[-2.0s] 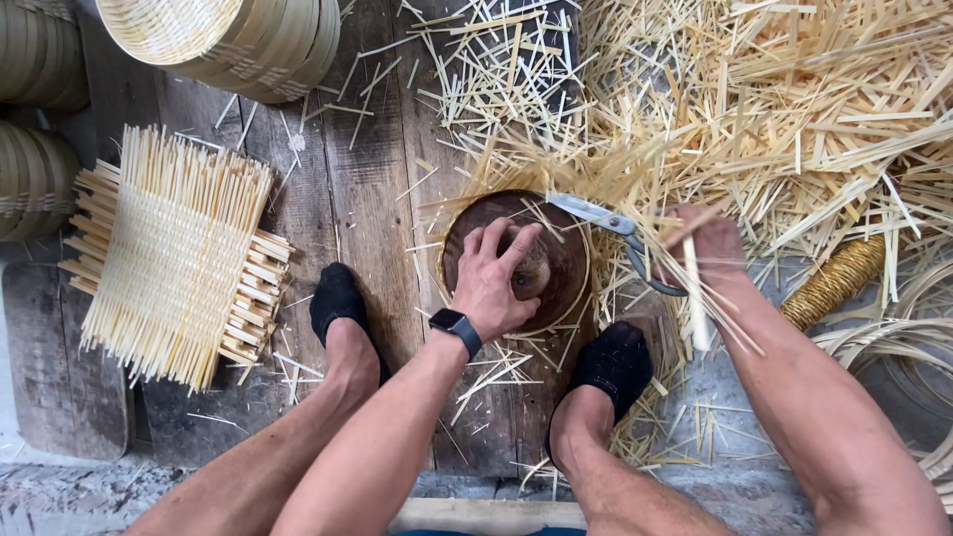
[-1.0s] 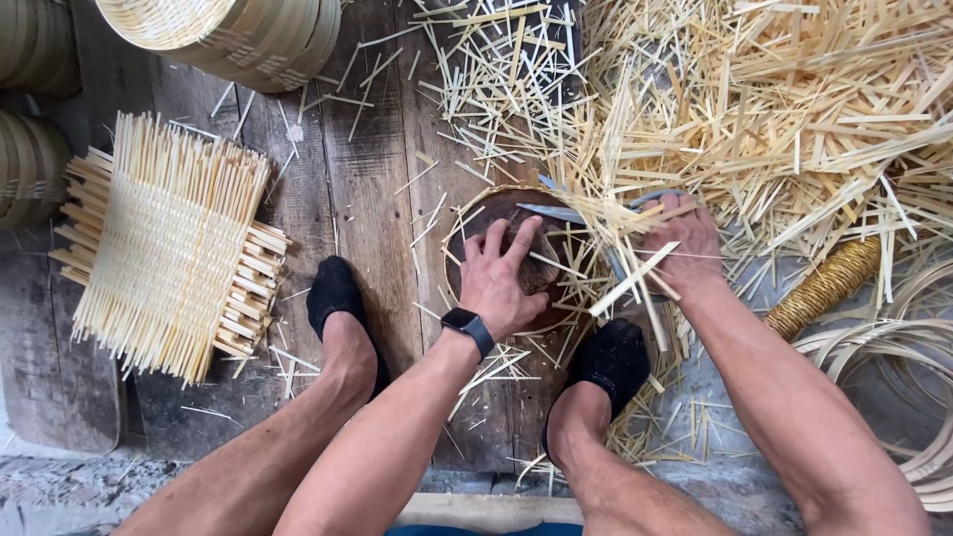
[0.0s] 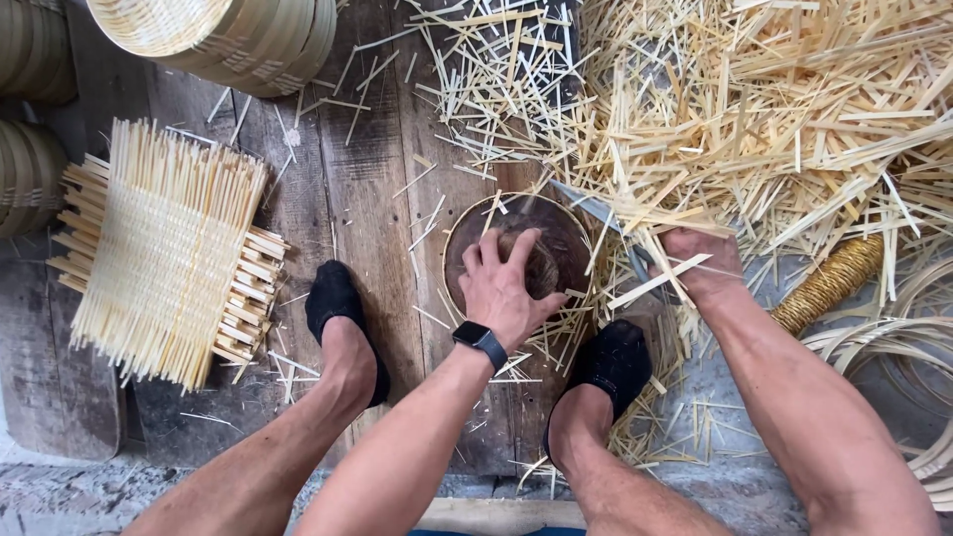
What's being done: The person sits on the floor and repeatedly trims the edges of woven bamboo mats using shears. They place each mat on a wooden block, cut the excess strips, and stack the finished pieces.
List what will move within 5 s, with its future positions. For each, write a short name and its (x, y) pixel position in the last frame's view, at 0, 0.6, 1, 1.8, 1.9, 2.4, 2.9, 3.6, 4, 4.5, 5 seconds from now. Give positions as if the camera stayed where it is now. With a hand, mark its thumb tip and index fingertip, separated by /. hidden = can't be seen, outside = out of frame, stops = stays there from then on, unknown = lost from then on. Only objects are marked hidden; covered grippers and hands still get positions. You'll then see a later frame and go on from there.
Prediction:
metal shears: (618, 223) (625, 224) (634, 228) (750, 203) stops
round wooden mold block: (524, 264) (524, 276) (524, 283) (521, 285) (521, 285) (517, 297) (522, 270) (564, 297) (704, 289) (692, 279) (692, 288)
round woven bamboo tray: (518, 266) (514, 273) (513, 281) (521, 281) (521, 287) (516, 300) (519, 275) (498, 267) (476, 266) (293, 23) (163, 11)
left hand: (557, 303)/(534, 231) (513, 330)/(553, 264) (500, 334)/(556, 287) (543, 207)/(530, 203) (508, 195)/(499, 197) (456, 284)/(450, 285) (481, 312)/(485, 306) (461, 239)/(480, 250) (520, 301)/(507, 255) (308, 106)/(321, 97) (217, 57)/(236, 54)
right hand: (662, 265)/(669, 250) (663, 253)/(682, 231) (668, 247)/(679, 250) (586, 277)/(591, 282) (588, 290)/(596, 315) (587, 311)/(590, 312) (575, 306)/(575, 313) (567, 318)/(595, 273) (737, 320)/(698, 276) (727, 303)/(697, 261) (718, 315)/(700, 260)

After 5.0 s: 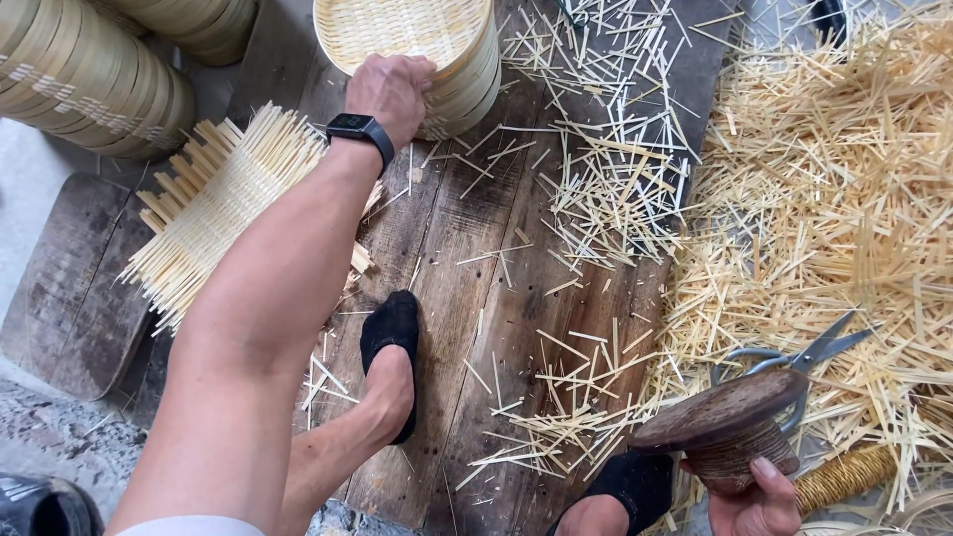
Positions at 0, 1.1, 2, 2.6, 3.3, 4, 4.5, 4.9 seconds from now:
round wooden mold block: (727, 426) (570, 329) hidden hidden hidden hidden hidden hidden
woven bamboo mat: (223, 216) (262, 229) (545, 323) (552, 317) (569, 333) (567, 380) stops
thin bamboo hoop: hidden hidden hidden hidden outside (710, 390) (633, 366) (618, 350)
left hand: (417, 75)/(430, 78) (332, 264)/(343, 270) (540, 396)/(534, 345) (505, 375)/(561, 338) (562, 396)/(584, 324) (599, 276)/(627, 290) (557, 270)/(565, 298) (533, 265)/(522, 295)
right hand: (757, 461)/(743, 404) (652, 395)/(639, 389) (628, 380)/(626, 367) (644, 386)/(642, 377) outside outside/(737, 521) (816, 339)/(744, 352) (766, 321)/(715, 348)

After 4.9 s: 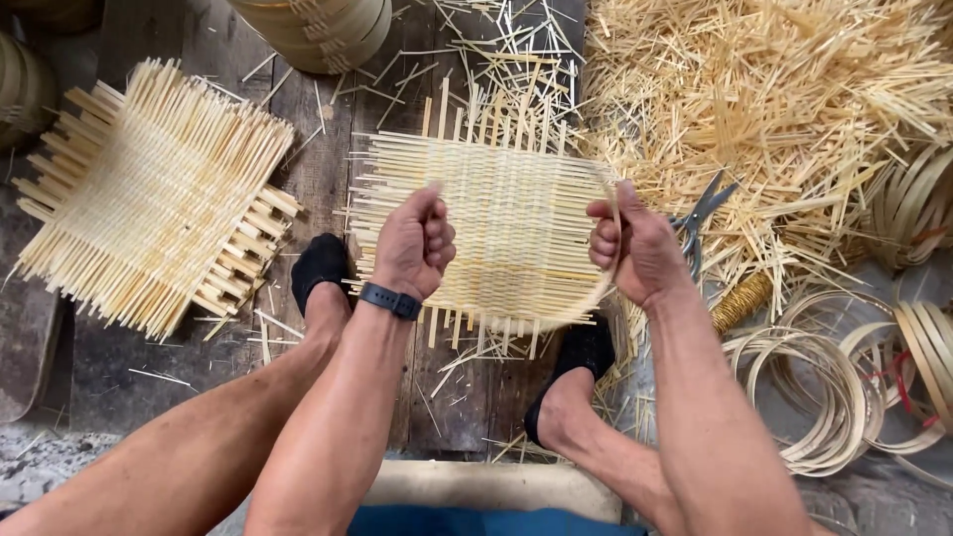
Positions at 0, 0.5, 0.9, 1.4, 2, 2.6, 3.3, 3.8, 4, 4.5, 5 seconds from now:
woven bamboo mat: (491, 226) (491, 226) (491, 226) (491, 226) (491, 226) (473, 201) (474, 159) (485, 174) (482, 191) (485, 212) (541, 167)
thin bamboo hoop: (524, 238) (498, 225) (480, 232) (481, 234) (483, 238) (494, 250) (485, 241) (487, 251) (479, 258) (477, 267) (490, 195)
left hand: (434, 183)/(430, 211) (401, 185)/(410, 196) (412, 225)/(403, 207) (416, 235)/(407, 228) (416, 237)/(405, 233) (485, 178)/(489, 172) (477, 161)/(480, 161) (486, 170)/(480, 184) (486, 175)/(472, 191) (463, 173)/(448, 202) (502, 182)/(476, 171)
right hand: (630, 179)/(598, 215) (577, 214)/(581, 208) (550, 231)/(553, 218) (552, 230)/(556, 228) (553, 229)/(559, 226) (443, 321)/(449, 256) (438, 293)/(454, 252) (508, 185)/(503, 183) (511, 191)/(504, 196) (519, 185)/(515, 220) (733, 179)/(744, 189)

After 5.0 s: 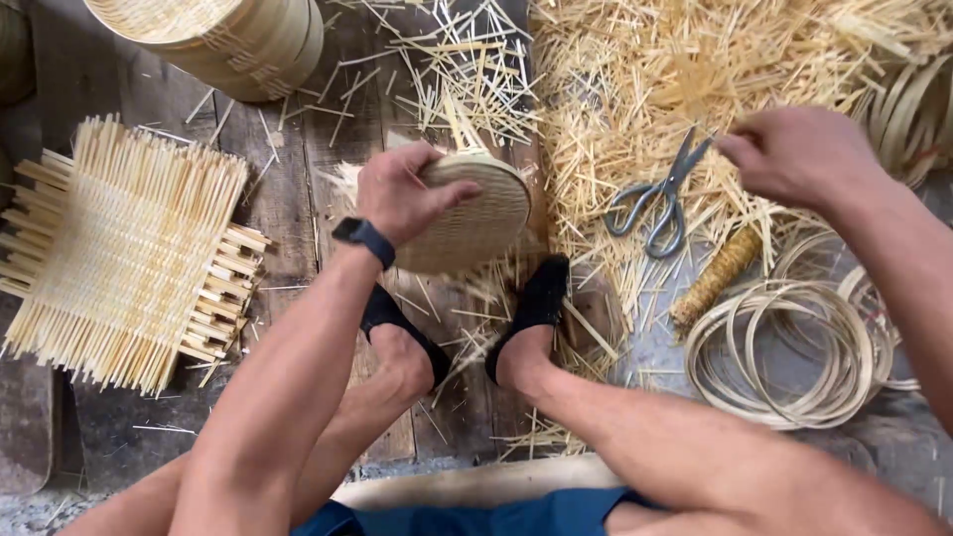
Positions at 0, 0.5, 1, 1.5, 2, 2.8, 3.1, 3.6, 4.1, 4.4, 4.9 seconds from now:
metal shears: (664, 192) (669, 206) (663, 227) (575, 258) (553, 247) (554, 233) (569, 232) (559, 220) (564, 229) (551, 216) (556, 231)
round wooden mold block: hidden (447, 248) (467, 216) (469, 245) (477, 248) (489, 261) (485, 246) (487, 241) (486, 247) (489, 250) (477, 251)
woven bamboo mat: (459, 211) (448, 245) (468, 224) (470, 248) (475, 254) (484, 265) (482, 249) (484, 246) (481, 249) (484, 252) (473, 254)
left hand: (471, 190)/(443, 183) (452, 332)/(439, 308) (478, 273)/(466, 196) (490, 277)/(467, 215) (497, 290)/(478, 212) (477, 296)/(512, 235) (504, 267)/(469, 205) (512, 272)/(457, 210) (498, 289)/(487, 208) (503, 283)/(498, 217) (464, 298)/(510, 246)
right hand: (713, 146)/(728, 152) (629, 235)/(677, 241) (630, 259)/(631, 260) (554, 272)/(564, 296) (567, 275)/(588, 259) (583, 238)/(593, 237) (569, 249)/(602, 222) (579, 240)/(598, 222) (589, 233)/(599, 232) (587, 220)/(590, 223) (593, 242)/(596, 238)

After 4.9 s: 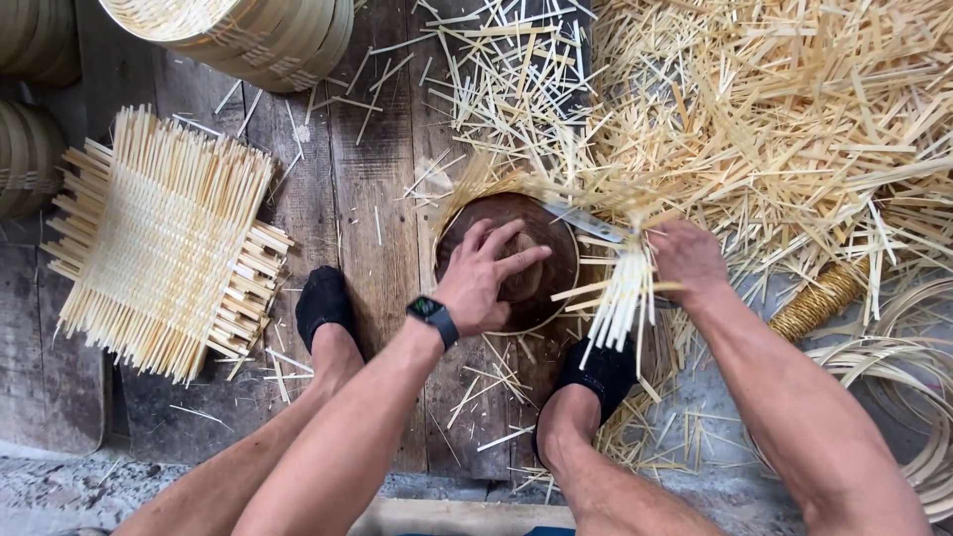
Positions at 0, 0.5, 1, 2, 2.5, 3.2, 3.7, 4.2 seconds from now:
metal shears: (610, 234) (616, 233) (615, 234) (592, 224) (847, 193) outside (680, 259) (695, 269)
round wooden mold block: (511, 262) (515, 261) (523, 260) (520, 263) (515, 264) (538, 294) stops
woven bamboo mat: (508, 262) (510, 263) (512, 264) (510, 268) (512, 269) (497, 285) (478, 292) (519, 288)
left hand: (495, 309)/(550, 256) (522, 307)/(531, 230) (542, 296)/(514, 213) (522, 319)/(551, 248) (518, 300)/(540, 230) (505, 327)/(525, 255) (478, 213)/(453, 213) (545, 218)/(523, 213)
right hand: (653, 251)/(656, 247) (668, 249)/(665, 244) (633, 256)/(660, 238) (641, 251)/(643, 239) (800, 196)/(798, 216) (937, 74)/outside (635, 291)/(665, 272) (581, 278)/(589, 281)

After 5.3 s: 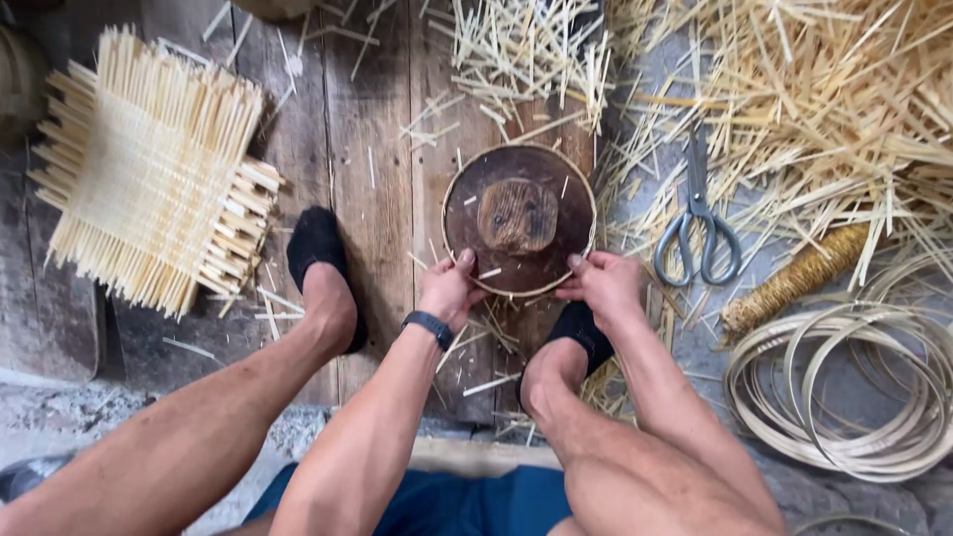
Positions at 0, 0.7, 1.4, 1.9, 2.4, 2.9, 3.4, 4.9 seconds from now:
round wooden mold block: (518, 219) (538, 196) (703, 200) (689, 203) (692, 195) (658, 175) (483, 208) (477, 197)
woven bamboo mat: (518, 220) (542, 169) (463, 180) outside outside outside stops
left hand: (468, 251)/(479, 256) (513, 185)/(517, 163) (520, 252)/(518, 204) outside outside (412, 93)/(385, 53) (402, 159)/(390, 143) outside
right hand: (572, 253)/(566, 262) (546, 241)/(587, 195) (681, 213)/(753, 180) (681, 217)/(754, 178) (686, 212)/(759, 173) (669, 188)/(744, 158) (563, 206)/(561, 205) outside

